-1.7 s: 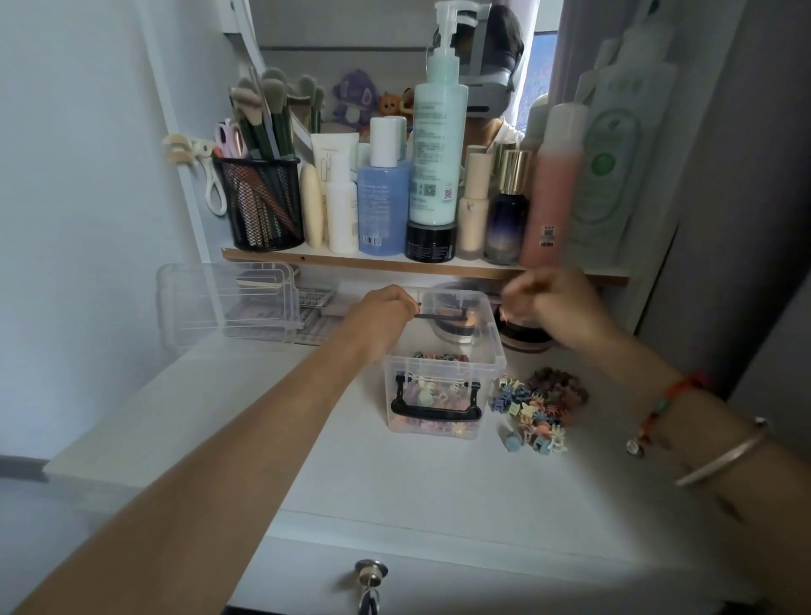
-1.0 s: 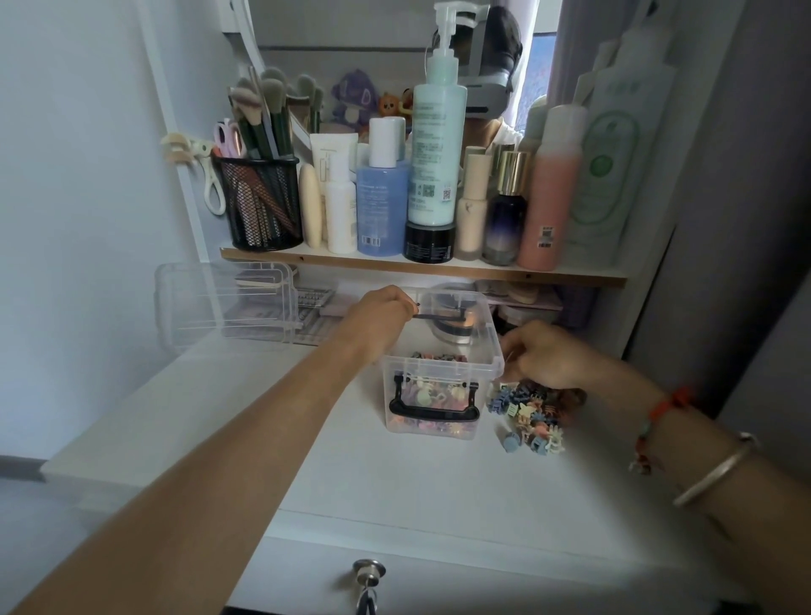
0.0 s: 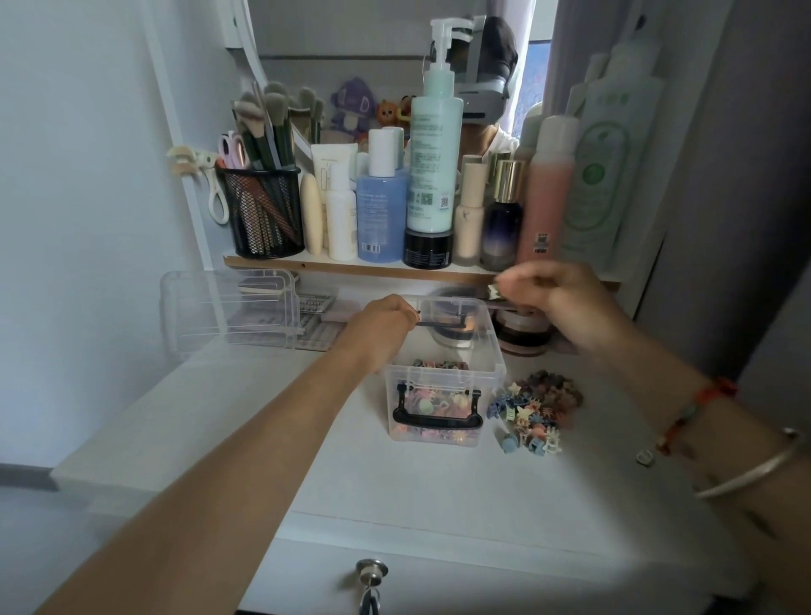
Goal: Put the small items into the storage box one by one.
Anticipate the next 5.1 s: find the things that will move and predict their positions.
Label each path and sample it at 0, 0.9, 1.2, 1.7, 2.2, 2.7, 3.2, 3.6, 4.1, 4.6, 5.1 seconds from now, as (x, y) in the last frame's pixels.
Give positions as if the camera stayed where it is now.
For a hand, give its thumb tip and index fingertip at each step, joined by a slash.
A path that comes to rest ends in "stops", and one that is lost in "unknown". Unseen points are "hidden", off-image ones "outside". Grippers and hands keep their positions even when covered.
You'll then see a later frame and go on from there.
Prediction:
right hand: (494, 280)/(487, 276) (488, 304)/(481, 303) (521, 365)/(507, 363) (522, 361)/(508, 372) (533, 351)/(521, 343) (510, 337)/(506, 335) (532, 372)/(517, 372) (493, 290)/(482, 279) (547, 371)/(537, 376) (541, 352)/(545, 356) (483, 293)/(481, 276)

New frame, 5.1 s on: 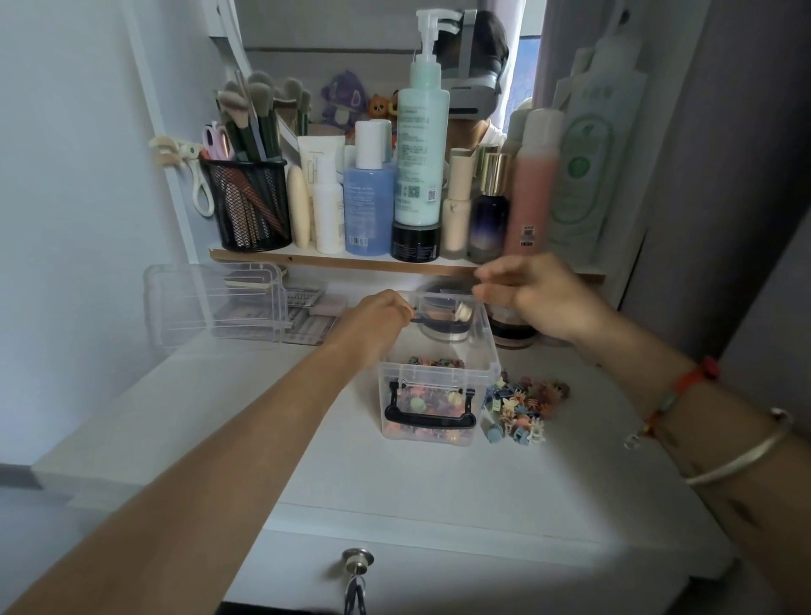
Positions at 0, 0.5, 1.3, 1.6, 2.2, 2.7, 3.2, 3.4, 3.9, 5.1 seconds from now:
clear plastic storage box with black handles: (438, 368) (438, 368) (438, 368) (438, 368) (438, 368) (439, 368) (439, 368) (439, 368) (439, 371) (414, 377)
left hand: (401, 311)/(416, 318) (399, 312)/(416, 319) (399, 313)/(416, 318) (398, 312)/(416, 317) (399, 311)/(416, 318) (400, 312)/(417, 318) (399, 313)/(416, 319) (399, 314)/(416, 319) (400, 315)/(416, 320) (376, 319)/(395, 324)
right hand: (470, 285)/(468, 268) (558, 358)/(525, 360) (532, 339)/(509, 320) (556, 348)/(534, 345) (482, 288)/(476, 279) (506, 377)/(494, 372) (495, 336)/(484, 332) (485, 378)/(471, 375) (488, 333)/(491, 330) (477, 319)/(467, 312)

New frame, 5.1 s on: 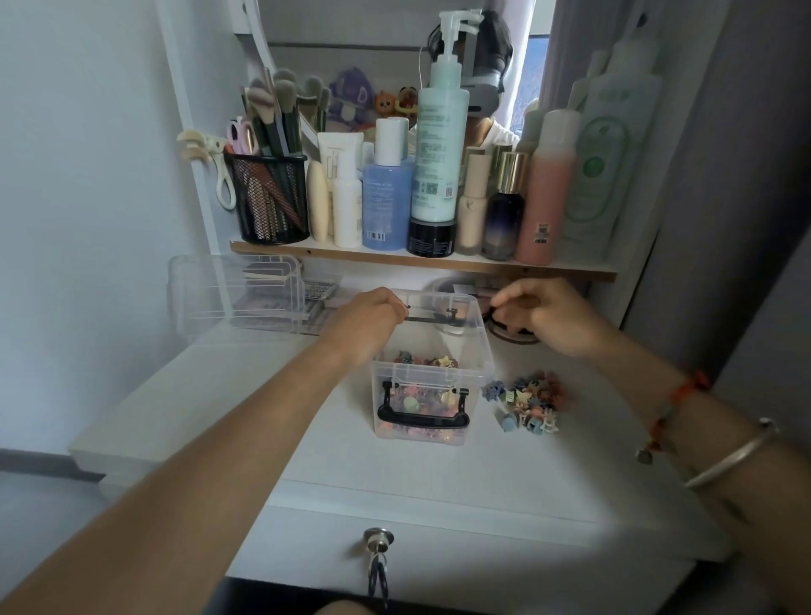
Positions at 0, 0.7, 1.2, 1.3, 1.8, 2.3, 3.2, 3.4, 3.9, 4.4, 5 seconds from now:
clear plastic storage box with black handles: (431, 368) (433, 368) (440, 367) (441, 367) (446, 367) (454, 366) stops
left hand: (394, 312)/(413, 316) (397, 311)/(415, 315) (404, 311)/(419, 315) (405, 310)/(419, 316) (410, 309)/(424, 314) (417, 307)/(432, 315) stops
right hand: (491, 314)/(483, 306) (492, 320)/(485, 330) (509, 370)/(507, 371) (510, 376)/(505, 379) (519, 337)/(514, 339) (538, 372)/(522, 374) (547, 369)/(551, 374) (507, 284)/(504, 284) (528, 373)/(516, 373) (521, 353)/(512, 359) (545, 388)/(527, 386)

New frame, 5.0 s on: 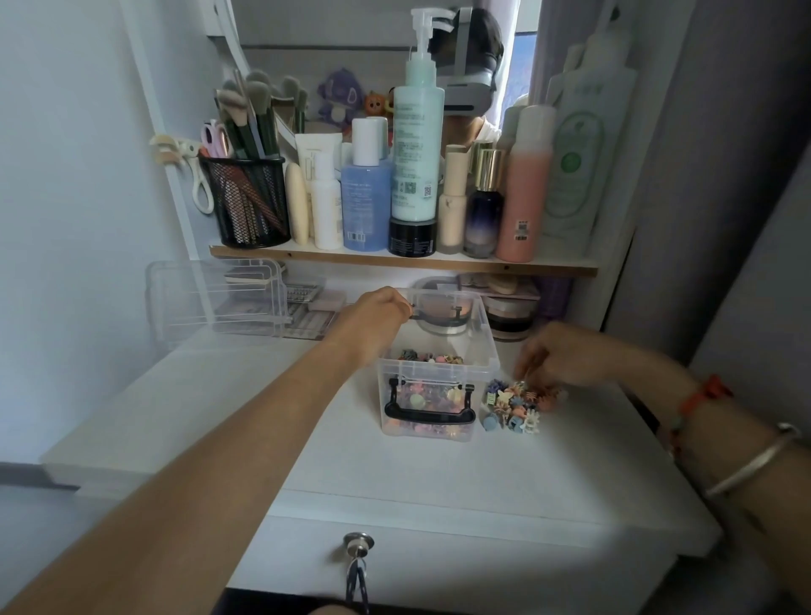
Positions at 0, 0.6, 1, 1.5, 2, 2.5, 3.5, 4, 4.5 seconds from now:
clear plastic storage box with black handles: (438, 365) (441, 365) (441, 365) (441, 364) (443, 365) (443, 365) (441, 365) (418, 373) (416, 374)
left hand: (401, 309)/(416, 316) (401, 310)/(418, 315) (402, 310)/(419, 315) (403, 309)/(420, 315) (404, 308)/(420, 316) (402, 309)/(419, 316) (402, 311)/(420, 317) (386, 317)/(399, 322) (381, 316)/(396, 318)
right hand: (529, 385)/(511, 384) (509, 309)/(503, 307) (522, 364)/(537, 382) (478, 277)/(477, 288) (507, 362)/(501, 372) (497, 349)/(486, 345) (491, 379)/(485, 380) (482, 380)/(469, 385) (473, 309)/(468, 301)

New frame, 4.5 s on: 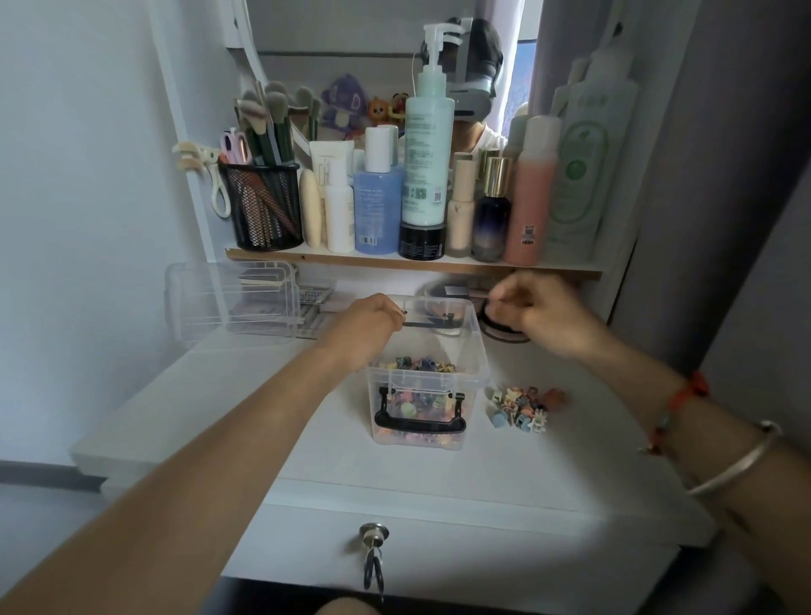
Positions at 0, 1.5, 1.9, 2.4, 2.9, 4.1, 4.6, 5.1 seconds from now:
clear plastic storage box with black handles: (427, 373) (450, 373) stops
left hand: (394, 316)/(408, 319) (415, 316)/(432, 320) stops
right hand: (482, 310)/(477, 303) (513, 320)/(497, 316) (522, 380)/(511, 386) (558, 390)/(535, 383) (508, 288)/(498, 259) (527, 392)/(520, 396) (530, 346)/(511, 337) (486, 285)/(482, 266)

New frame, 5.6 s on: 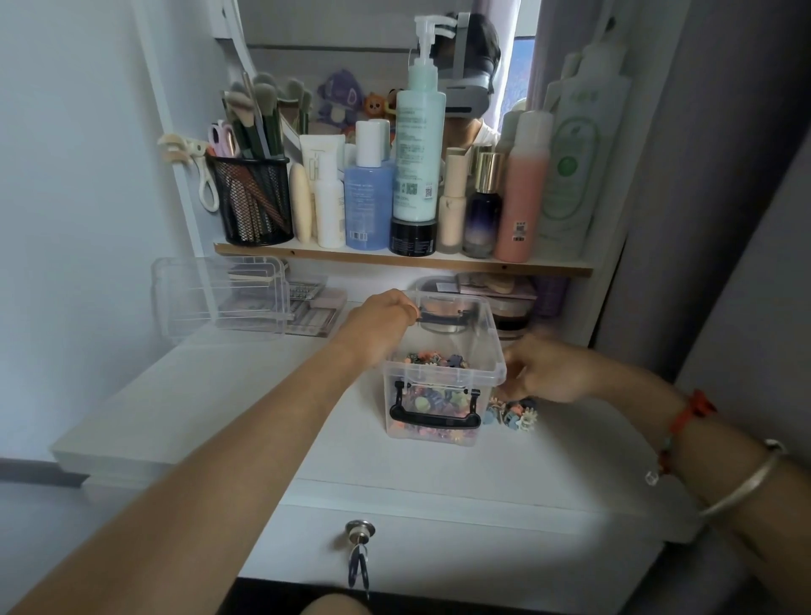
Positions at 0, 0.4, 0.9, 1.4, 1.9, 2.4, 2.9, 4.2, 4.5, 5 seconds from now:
small pale yellow hair clip: (488, 336) (479, 288) hidden hidden hidden hidden hidden hidden hidden hidden
small white flower hair clip: hidden hidden hidden hidden hidden hidden hidden (476, 308) (439, 356) (439, 356)
right hand: (496, 396)/(488, 399) (490, 271)/(484, 251) (497, 374)/(483, 376) (505, 384)/(504, 384) (479, 275)/(469, 264) (531, 389)/(519, 390) (510, 399)/(505, 394) (481, 306)/(474, 281) (501, 410)/(517, 408) (479, 293)/(473, 264)

